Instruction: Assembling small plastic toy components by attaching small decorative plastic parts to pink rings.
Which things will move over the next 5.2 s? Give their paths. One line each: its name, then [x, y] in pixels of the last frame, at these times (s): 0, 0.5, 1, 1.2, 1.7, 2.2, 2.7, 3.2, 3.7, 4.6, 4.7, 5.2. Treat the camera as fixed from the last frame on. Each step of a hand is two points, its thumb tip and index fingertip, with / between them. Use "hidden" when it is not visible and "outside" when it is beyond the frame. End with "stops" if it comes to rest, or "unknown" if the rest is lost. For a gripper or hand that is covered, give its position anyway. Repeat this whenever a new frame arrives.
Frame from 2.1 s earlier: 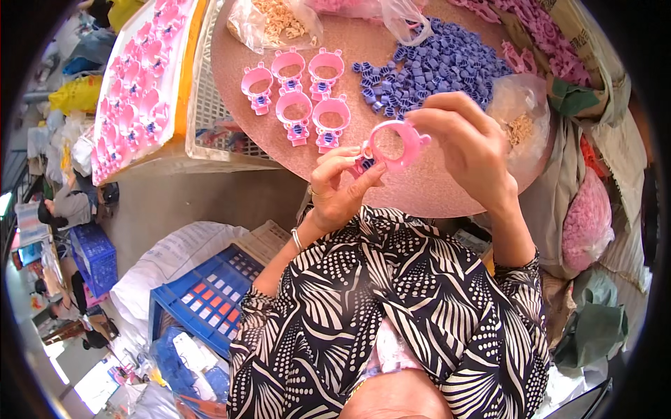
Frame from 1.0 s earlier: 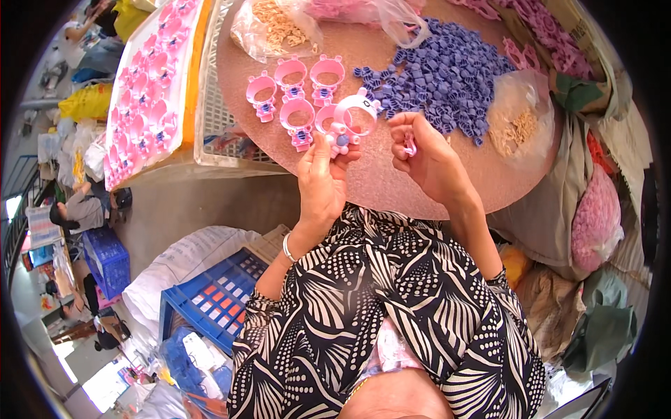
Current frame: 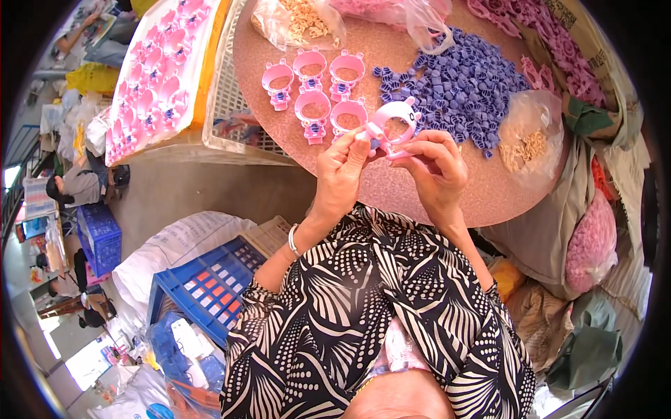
pink bear-shaped plastic ring: [391, 126] [382, 131] [301, 94] [294, 98] [294, 102] [296, 101] [307, 103] [295, 110] [302, 112] [313, 110] stops
translucent plastic carrier bag: [396, 15] [396, 15] outside outside [378, 2] [376, 2] [399, 24] [400, 14] outside outside outside outside
heap of small pink plastic parts: [375, 8] [375, 8] [375, 8] outside outside [370, 6] [394, 29] [400, 27] [403, 26] [397, 33] stops
small pink plastic piece: [398, 154] [383, 150] hidden hidden hidden hidden hidden hidden hidden hidden hidden hidden
left hand: [359, 139]/[374, 126] [365, 149]/[364, 131] [275, 118]/[292, 112] [270, 123]/[285, 114] [268, 121]/[284, 118] [271, 121]/[288, 116] [278, 122]/[296, 119] [269, 128]/[286, 128] [277, 129]/[292, 127] [291, 125]/[305, 126] stops
right hand: [401, 157]/[408, 149] [389, 149]/[398, 130] [368, 24]/[358, 20] outside outside outside outside outside unknown

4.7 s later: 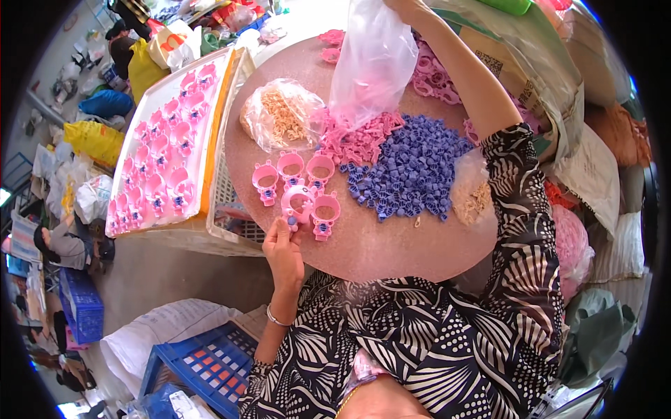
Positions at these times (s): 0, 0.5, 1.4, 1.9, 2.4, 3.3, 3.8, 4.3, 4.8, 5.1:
pink bear-shaped plastic ring: [298, 205] [300, 204] [298, 203] [299, 202] [340, 231] [232, 314] [214, 328] [148, 269] [346, 170] [382, 162]
translucent plastic carrier bag: [372, 65] [351, 98] [345, 72] [356, 33] [242, 259] [154, 382] [160, 384] [170, 387] stops
left hand: [279, 218]/[290, 218] [282, 218]/[294, 218] [281, 214]/[294, 213] [286, 215]/[297, 209] [298, 253]/[316, 214] [212, 331]/[228, 285] [215, 358]/[216, 326] [146, 328]/[144, 287] [321, 182]/[332, 173] [328, 176]/[342, 173]
right hand: outside [349, 24]/[359, 25] [379, 51]/[380, 51] [380, 3]/[372, 4] [286, 186]/[264, 180] [208, 392]/[187, 380] [289, 349]/[288, 343] [254, 342]/[245, 334] [476, 353]/[477, 350] [493, 358]/[499, 349]

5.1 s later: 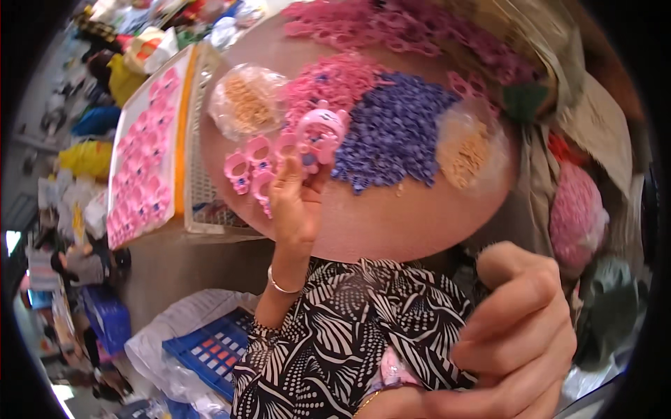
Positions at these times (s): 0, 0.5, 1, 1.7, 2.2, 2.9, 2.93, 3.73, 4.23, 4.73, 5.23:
pink bear-shaped plastic ring: [319, 137] [248, 165] [261, 157] [269, 151] [268, 153] [270, 157] [270, 157] [275, 162] [271, 159] [214, 156] [97, 174]
small pink plastic piece: hidden hidden [313, 114] [275, 164] [274, 167] [277, 171] [277, 170] hidden hidden hidden hidden
left hand: [264, 168]/[278, 161] [232, 182]/[243, 181] [242, 174]/[251, 167] [257, 169]/[268, 158] [256, 170]/[266, 156] [263, 178]/[268, 165] [262, 178]/[267, 165] [266, 182]/[271, 172] [268, 175]/[284, 171] [196, 180]/[203, 169] [94, 170]/[97, 179]
right hand: [414, 382]/[409, 379] [318, 135]/[319, 132] [311, 116]/[309, 114] [277, 168]/[276, 157] [280, 166]/[277, 156] [280, 165]/[281, 150] [280, 165]/[281, 151] [283, 178]/[284, 168] [272, 141]/[244, 119] [299, 142]/[299, 84] [416, 121]/[408, 98]

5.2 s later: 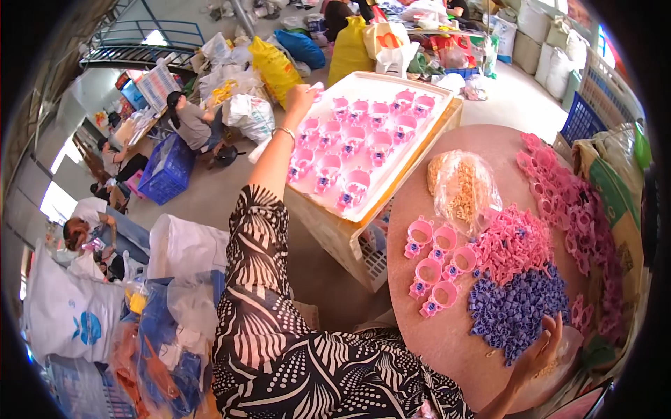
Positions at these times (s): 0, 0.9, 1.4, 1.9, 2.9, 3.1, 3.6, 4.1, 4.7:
pink bear-shaped plastic ring: [313, 92] [306, 110] [316, 112] hidden hidden hidden hidden hidden hidden
small beige plastic piece: [491, 353] [491, 353] [491, 353] [491, 353] [491, 353] [491, 353] [487, 351] [452, 325] hidden
left hand: [316, 88]/[308, 95] [317, 107]/[307, 109] [313, 109]/[309, 107] [363, 130]/[378, 117] [427, 320]/[431, 295] [421, 314]/[426, 292] [424, 316]/[430, 297] [428, 325]/[430, 302] [422, 327]/[430, 319]
right hand: [548, 331]/[558, 313] [544, 353]/[549, 340] [543, 360]/[547, 346] [528, 348]/[532, 336] [505, 348]/[508, 341] [508, 372]/[513, 367] [483, 353]/[486, 352] [451, 326]/[453, 322] [440, 325]/[448, 317]

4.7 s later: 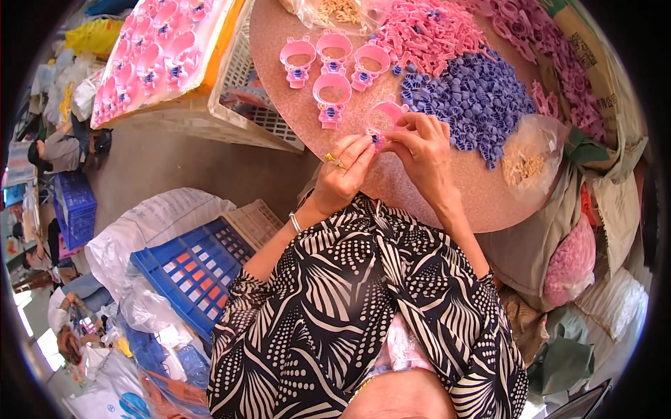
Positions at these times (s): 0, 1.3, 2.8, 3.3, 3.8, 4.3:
pink bear-shaped plastic ring: [383, 124] [399, 132] [377, 115] [367, 123] [351, 95] [366, 91]
small pink plastic piece: hidden hidden hidden hidden [422, 55] [411, 117]
left hand: [368, 160]/[372, 145] [387, 169]/[388, 144] [351, 128]/[359, 126] [343, 136]/[351, 131] [329, 113]/[336, 108] [342, 103]/[351, 100]
right hand: [389, 147]/[393, 133] [420, 118]/[407, 119] [388, 116]/[391, 88] [421, 58]/[418, 55] [423, 50]/[423, 55] [416, 119]/[408, 109]

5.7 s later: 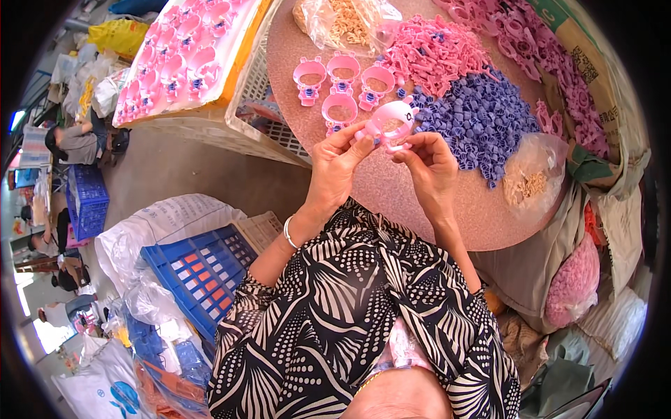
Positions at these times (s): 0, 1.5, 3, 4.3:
pink bear-shaped plastic ring: [390, 125] [358, 109] [385, 121] [387, 131]
small pink plastic piece: hidden [424, 95] [391, 136] [383, 145]
left hand: [366, 137]/[368, 120] [337, 124]/[341, 115] [372, 137]/[372, 123] [377, 147]/[374, 128]
right hand: [398, 150]/[406, 140] [433, 75]/[425, 79] [380, 144]/[393, 126] [391, 145]/[396, 139]

